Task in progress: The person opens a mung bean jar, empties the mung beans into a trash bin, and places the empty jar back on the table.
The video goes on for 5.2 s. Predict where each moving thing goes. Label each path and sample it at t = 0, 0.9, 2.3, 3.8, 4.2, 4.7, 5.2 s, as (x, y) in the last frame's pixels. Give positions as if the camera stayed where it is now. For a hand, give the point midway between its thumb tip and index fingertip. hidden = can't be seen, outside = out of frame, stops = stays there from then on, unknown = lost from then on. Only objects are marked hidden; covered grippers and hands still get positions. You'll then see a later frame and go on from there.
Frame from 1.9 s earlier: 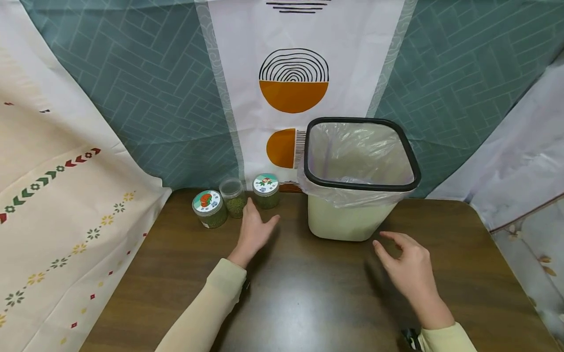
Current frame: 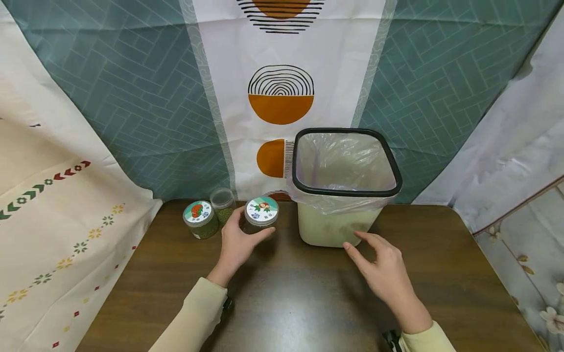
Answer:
clear plastic mung bean jar: (259, 221) (304, 251) (313, 254) (305, 254) stops
round jar lid with cartoon label and white inside: (262, 209) (319, 242) (328, 245) stops
left hand: (259, 217) (310, 249) (315, 252) (309, 252) stops
right hand: (349, 239) (325, 237) (319, 245) (316, 252) stops

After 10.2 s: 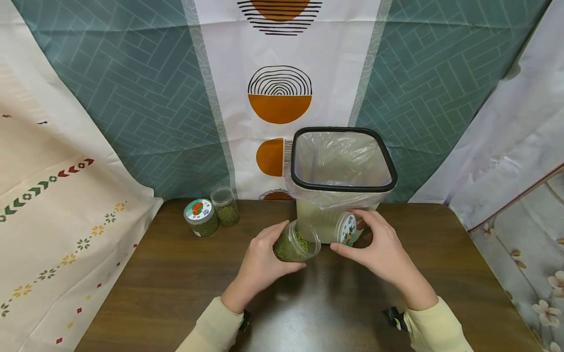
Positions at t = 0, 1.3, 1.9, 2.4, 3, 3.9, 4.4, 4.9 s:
clear plastic mung bean jar: (295, 242) (286, 241) (287, 241) (285, 242) (274, 233) (252, 195) (250, 184) (251, 148)
round jar lid with cartoon label and white inside: (347, 229) (356, 259) (360, 265) stops
left hand: (295, 244) (286, 243) (287, 244) (285, 244) (274, 235) (253, 197) (252, 184) (253, 150)
right hand: (338, 229) (353, 259) (360, 267) (360, 270) (371, 252) (392, 174) (402, 174) (397, 167)

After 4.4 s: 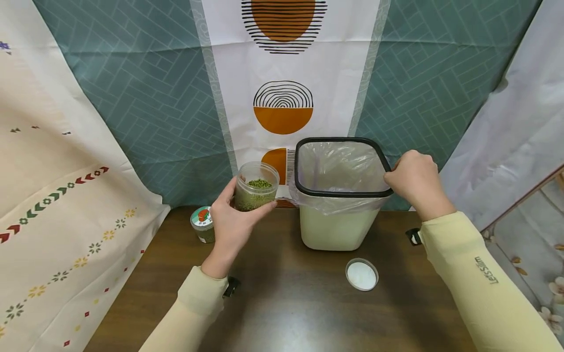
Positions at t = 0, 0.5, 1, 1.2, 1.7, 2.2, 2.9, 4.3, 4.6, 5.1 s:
clear plastic mung bean jar: (256, 188) (257, 155) (275, 136) (280, 132) (290, 122) (298, 113) (305, 120) stops
left hand: (257, 188) (259, 156) (272, 138) (276, 133) (286, 120) (292, 112) (300, 116) stops
right hand: (398, 179) (394, 173) (392, 168) (391, 168) (390, 167) stops

